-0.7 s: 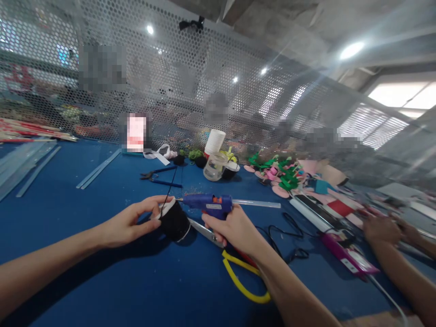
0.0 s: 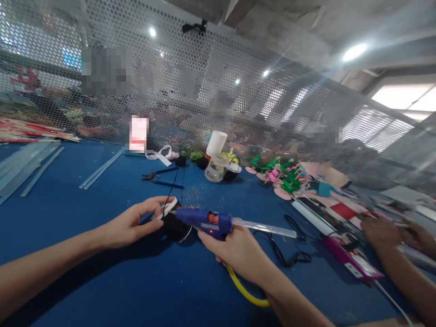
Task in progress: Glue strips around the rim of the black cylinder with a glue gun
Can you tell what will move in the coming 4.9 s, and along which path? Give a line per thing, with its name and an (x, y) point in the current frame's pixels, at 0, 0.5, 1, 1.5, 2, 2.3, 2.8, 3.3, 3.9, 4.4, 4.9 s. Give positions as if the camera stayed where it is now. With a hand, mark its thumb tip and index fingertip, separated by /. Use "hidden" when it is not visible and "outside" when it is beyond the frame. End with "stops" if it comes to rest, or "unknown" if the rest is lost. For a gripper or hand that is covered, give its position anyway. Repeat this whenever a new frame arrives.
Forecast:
black cylinder with white rim: (176, 223) (177, 222) (177, 221) (175, 227) (173, 231) (172, 231) (173, 231) (173, 231) (172, 234) (169, 234) hidden
blue hot glue gun: (208, 223) (212, 216) (214, 208) (213, 198) (214, 208) stops
black yarn strand with ball: (174, 182) (174, 182) (174, 182) (174, 182) (174, 182) (184, 186) (193, 187) (189, 190) (184, 190) stops
left hand: (164, 219)/(156, 225) (164, 220)/(157, 225) (164, 219)/(158, 224) (162, 226)/(157, 229) (161, 235)/(160, 240) (162, 232)/(161, 236) (166, 224)/(162, 228) (165, 226)/(161, 231) (164, 236)/(155, 236) (168, 231)/(161, 231) unknown
right hand: (201, 231)/(212, 246) (204, 226)/(213, 238) (204, 217)/(212, 229) (211, 197)/(213, 209) unknown

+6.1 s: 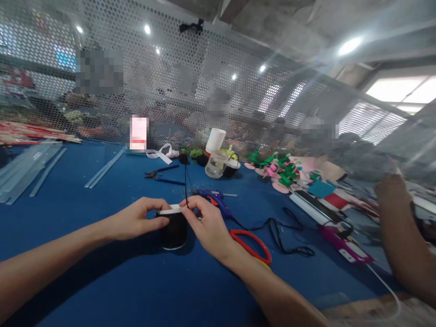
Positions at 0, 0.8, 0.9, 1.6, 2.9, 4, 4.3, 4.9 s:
black cylinder with white rim: (173, 228) (176, 216) (177, 216) (175, 218) (175, 209) stops
blue hot glue gun: (216, 200) (216, 200) (208, 195) (222, 179) (203, 212) (209, 206) (208, 208) (211, 202)
black yarn strand with ball: (186, 185) (180, 177) stops
left hand: (170, 219)/(166, 223) (171, 207)/(166, 213) (170, 206)/(166, 213) (167, 210)/(160, 218) (168, 203)/(161, 212) (169, 206)/(157, 213) stops
right hand: (185, 207)/(187, 215) (201, 193)/(199, 190) (212, 195)/(211, 195) (217, 191)/(217, 189) (195, 218)/(194, 221) (199, 213)/(200, 221) (199, 216)/(199, 224) (201, 209)/(209, 224)

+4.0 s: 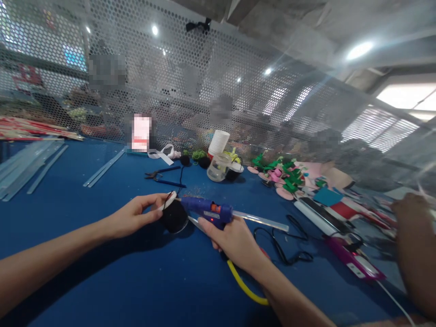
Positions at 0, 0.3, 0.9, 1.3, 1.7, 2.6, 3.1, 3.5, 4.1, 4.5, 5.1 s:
right hand: (199, 219)/(200, 227) (199, 223)/(199, 231) (202, 215)/(209, 231) (200, 218)/(203, 229) (199, 221)/(200, 232) (202, 212)/(209, 227) (202, 213)/(210, 230) (202, 214)/(211, 231) (202, 217)/(210, 232) (199, 224)/(204, 236) (198, 225)/(203, 236)

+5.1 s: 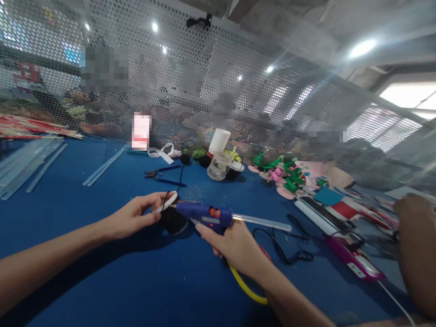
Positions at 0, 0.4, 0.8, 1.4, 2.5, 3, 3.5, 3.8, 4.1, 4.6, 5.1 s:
black cylinder with white rim: (174, 214) (174, 214) (174, 214) (173, 220) (174, 228) stops
blue hot glue gun: (208, 216) (212, 204) (214, 200) (211, 198) (220, 206) stops
black yarn strand with ball: (181, 179) (181, 179) (181, 179) (181, 179) (188, 185) stops
left hand: (168, 212)/(155, 218) (167, 212)/(154, 218) (168, 211)/(155, 217) (163, 220)/(155, 223) (172, 220)/(159, 226) (171, 226)/(156, 227) (168, 231)/(152, 229) (167, 235)/(160, 234) (171, 231)/(173, 231) (167, 230)/(177, 231) (174, 227)/(171, 229)
right hand: (198, 224)/(203, 236) (202, 213)/(210, 229) (203, 208)/(208, 220) (211, 198)/(217, 209) (190, 199)/(193, 206) (184, 201)/(188, 205) (182, 204)/(185, 208) (180, 203)/(180, 205) (179, 205)/(178, 205) (186, 205)/(187, 210) (181, 209)/(182, 213)

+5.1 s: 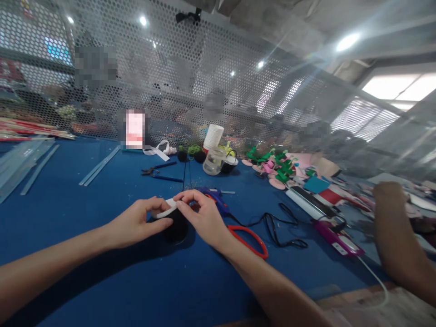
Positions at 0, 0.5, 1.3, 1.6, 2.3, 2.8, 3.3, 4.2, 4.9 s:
black cylinder with white rim: (173, 223) (174, 223) (171, 224) (174, 226) (180, 236) (182, 224) (177, 208) stops
blue hot glue gun: (215, 197) (215, 197) (215, 197) (215, 197) (212, 195) (210, 195) (218, 193) (204, 216) (205, 216)
black yarn strand with ball: (184, 181) (186, 181) (184, 181) (188, 181) (164, 182) (171, 178) stops
left hand: (172, 219)/(169, 223) (170, 217)/(169, 221) (169, 217)/(168, 225) (170, 218)/(164, 226) (175, 228)/(165, 231) (173, 220)/(164, 227) (169, 208)/(164, 215) (169, 206)/(163, 213) (167, 208)/(159, 214)
right hand: (179, 203)/(180, 207) (182, 204)/(183, 206) (177, 211)/(180, 215) (188, 191)/(193, 193) (162, 170)/(159, 172) (217, 204)/(216, 202) (208, 204)/(206, 208) (201, 221)/(202, 226) (202, 219)/(203, 225)

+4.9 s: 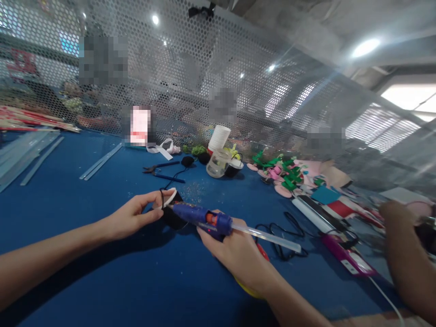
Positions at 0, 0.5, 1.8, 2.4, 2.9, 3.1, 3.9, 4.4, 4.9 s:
blue hot glue gun: (206, 221) (213, 212) (213, 203) (214, 205) (212, 211) (212, 212) (214, 209) (213, 202) (212, 206)
left hand: (167, 209)/(158, 214) (167, 211)/(156, 217) (165, 214)/(156, 219) (166, 214)/(166, 215) (165, 216)/(169, 215) (164, 214)/(164, 217) (165, 216)/(159, 219) stops
right hand: (202, 223)/(203, 230) (203, 222)/(210, 237) (205, 212)/(210, 223) (205, 215)/(210, 226) (204, 220)/(208, 231) (203, 222)/(207, 233) (204, 218)/(209, 228) (205, 211)/(212, 223) (203, 215)/(210, 227)

